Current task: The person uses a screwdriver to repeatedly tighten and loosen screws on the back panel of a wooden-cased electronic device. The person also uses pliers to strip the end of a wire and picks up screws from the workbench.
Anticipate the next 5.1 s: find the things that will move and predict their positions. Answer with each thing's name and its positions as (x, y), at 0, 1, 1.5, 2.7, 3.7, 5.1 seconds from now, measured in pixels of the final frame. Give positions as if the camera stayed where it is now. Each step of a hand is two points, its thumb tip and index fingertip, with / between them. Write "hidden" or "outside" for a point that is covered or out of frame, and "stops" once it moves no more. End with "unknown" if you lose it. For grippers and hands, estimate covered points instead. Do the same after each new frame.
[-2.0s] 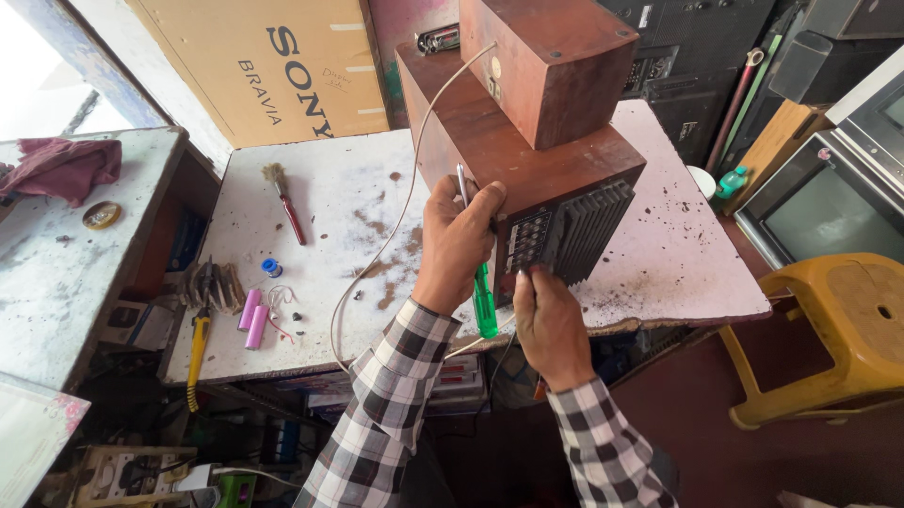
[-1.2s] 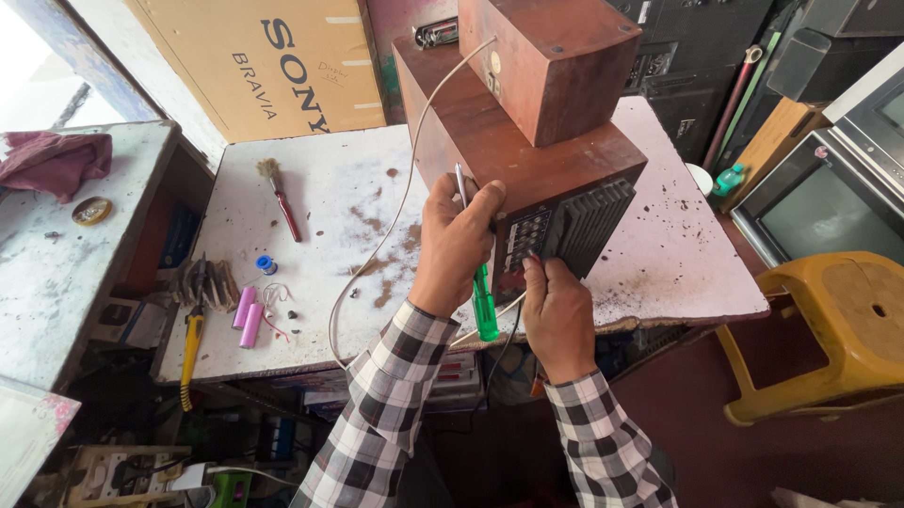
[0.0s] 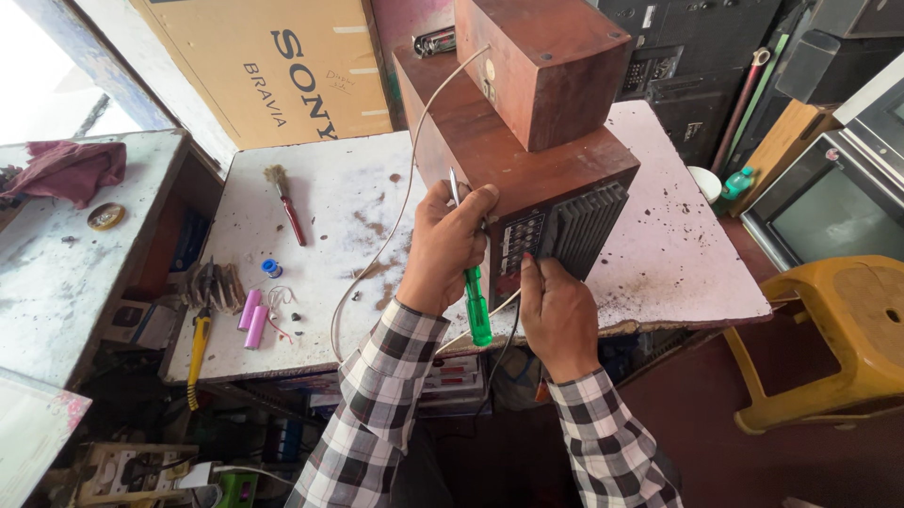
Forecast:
green-handled screwdriver: (470, 275) (474, 277) (478, 281) (532, 347) (530, 329) (533, 338)
left hand: (489, 189)/(474, 196) (489, 184)/(478, 202) (491, 187)/(481, 205) (512, 307)/(519, 299) (519, 299)/(514, 304) (511, 302)/(526, 299)
right hand: (525, 259)/(532, 286) (545, 258)/(537, 272) (528, 260)/(533, 278) (538, 377)/(538, 352) (536, 351)/(544, 339) (552, 363)/(538, 351)

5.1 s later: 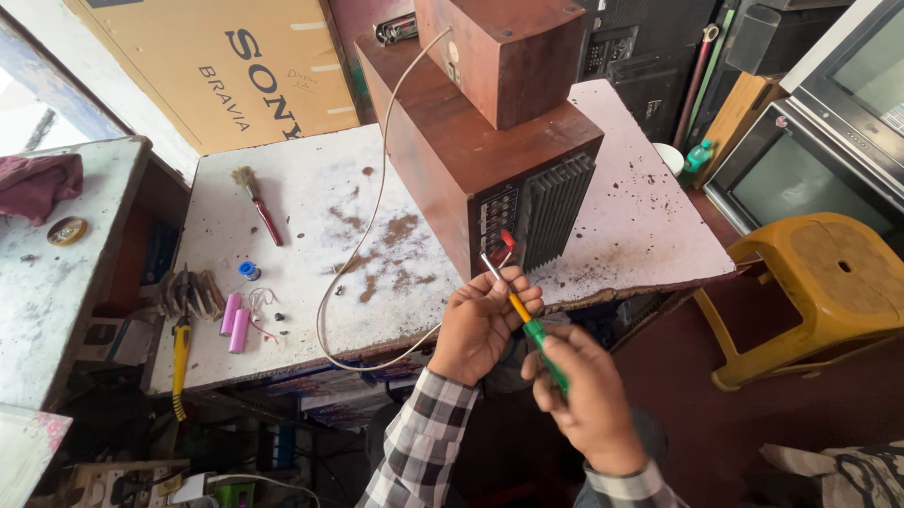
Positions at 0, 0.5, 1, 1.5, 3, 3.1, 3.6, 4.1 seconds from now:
green-handled screwdriver: (524, 315) (523, 318) (523, 310) (536, 314) (590, 345) (591, 348) (583, 348) (582, 348)
left hand: (500, 282)/(515, 278) (496, 275)/(498, 262) (479, 255)/(488, 255) (477, 257)/(490, 254) stops
right hand: (545, 337)/(531, 326) (543, 330)/(524, 332) (537, 331)/(541, 330) (545, 331)/(562, 323) (595, 374)/(610, 361) stops

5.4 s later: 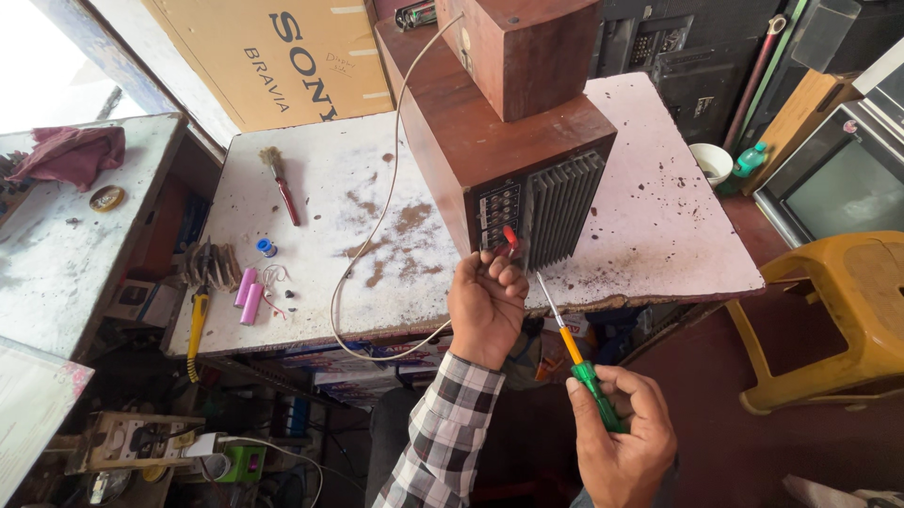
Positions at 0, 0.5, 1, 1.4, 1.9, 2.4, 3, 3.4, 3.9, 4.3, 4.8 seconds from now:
green-handled screwdriver: (575, 353) (574, 352) (581, 351) (559, 349) (529, 355) (527, 357) (533, 357) (573, 340) (563, 335) (616, 327) (649, 300)
small dark screw: hidden hidden (472, 267) (347, 272) hidden hidden hidden hidden (300, 260) stops
left hand: (478, 254)/(485, 260) (481, 252)/(482, 258) (461, 270)/(475, 281) (338, 280)/(342, 276) (342, 268)/(345, 271) (338, 270)/(341, 274) (286, 255)/(288, 250) (285, 258)/(283, 250) (547, 320)/(541, 310) (596, 295)/(591, 288) (622, 276)/(620, 270)
right hand: (575, 381)/(595, 369) (574, 380)/(594, 369) (582, 381)/(604, 372) (560, 378)/(580, 375) (534, 385)/(552, 380) (531, 387)/(549, 384) (535, 385)/(554, 380) (572, 378)/(586, 350) (563, 359)/(571, 332) (626, 338)/(626, 315) (666, 313)/(668, 288)

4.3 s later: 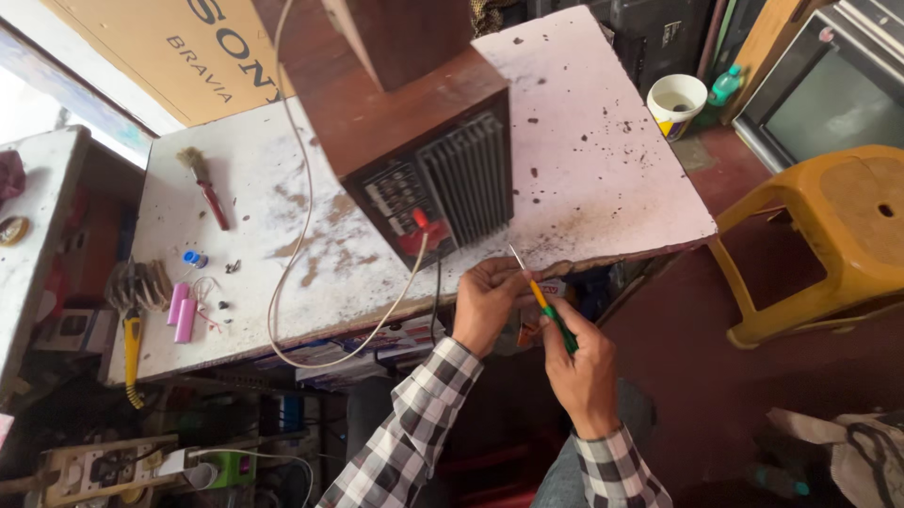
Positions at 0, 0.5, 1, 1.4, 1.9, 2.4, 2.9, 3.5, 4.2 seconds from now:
green-handled screwdriver: (544, 303) (572, 272) (571, 263) (553, 255) (533, 249) (525, 261) (527, 262) (531, 265) (538, 261)
left hand: (524, 271)/(523, 263) (546, 249)/(548, 242) (545, 242)/(547, 234) (531, 234)/(536, 230) (517, 232)/(524, 234) (511, 229)/(521, 228) (512, 227)/(518, 235) (509, 226)/(519, 226) (502, 240)/(531, 242)
right hand: (547, 316)/(549, 291) (584, 286)/(585, 259) (583, 276)/(580, 250) (576, 260)/(562, 269) (541, 279)/(544, 265) (526, 282)/(538, 275) (523, 286)/(540, 263) (547, 287)/(547, 280) (552, 295)/(558, 280)

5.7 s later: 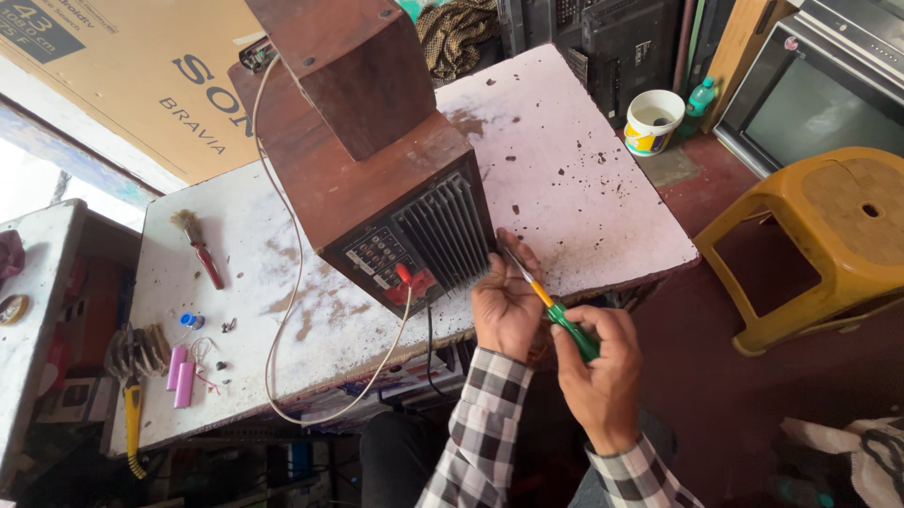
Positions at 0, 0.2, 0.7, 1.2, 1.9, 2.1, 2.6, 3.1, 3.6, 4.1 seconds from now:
green-handled screwdriver: (547, 299) (576, 312) (613, 333) (580, 284) (589, 289) (542, 288) (529, 278) (525, 274) (532, 274) (520, 278)
left hand: (491, 252)/(500, 235) (490, 251)/(500, 239) (485, 246)/(490, 244) (494, 247)/(488, 246) (524, 268)/(532, 270) (492, 255)/(511, 248) (488, 246)/(504, 234) (491, 245)/(505, 235) (503, 248)/(515, 240) (492, 249)/(507, 251)
right hand: (559, 329)/(571, 316) (591, 337)/(602, 326) (628, 359)/(634, 353) (605, 312)/(580, 302) (599, 320)/(586, 307) (556, 314)/(556, 282) (542, 298)/(540, 269) (535, 299)/(535, 272) (543, 295)/(546, 282) (532, 317)/(526, 301)

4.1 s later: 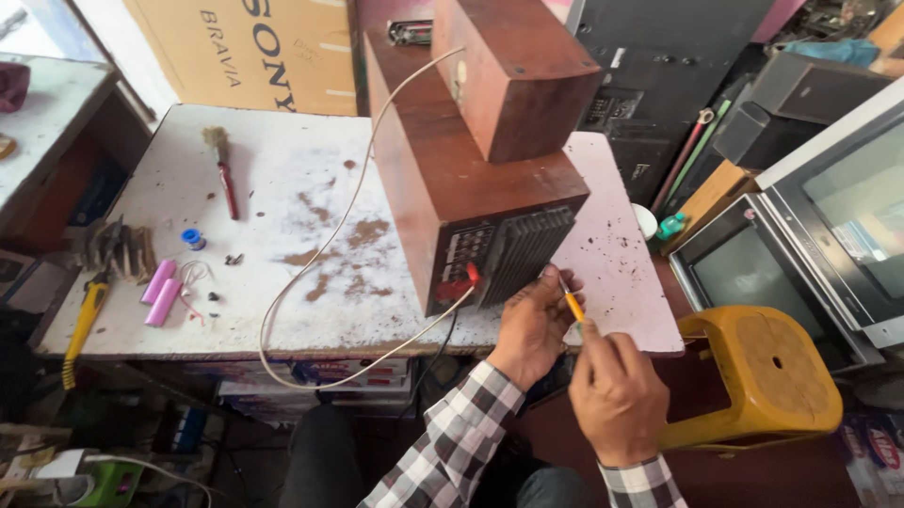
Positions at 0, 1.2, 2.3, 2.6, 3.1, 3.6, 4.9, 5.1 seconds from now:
green-handled screwdriver: (576, 309) (597, 326) (584, 330) (566, 370) (490, 432) (364, 413) (445, 342) (505, 314)
left hand: (549, 277)/(561, 283) (571, 290)/(583, 290) (564, 289)/(573, 284) (561, 323)/(574, 332) (492, 385)/(502, 397) (330, 357)/(345, 365) (428, 299)/(442, 279) (487, 265)/(496, 248)
right hand: (589, 346)/(589, 330) (643, 344)/(603, 342) (625, 341)/(596, 337) (618, 312)/(607, 308) (564, 262)/(562, 262) (405, 364)/(401, 369) (439, 380)/(453, 342) (500, 345)/(512, 306)

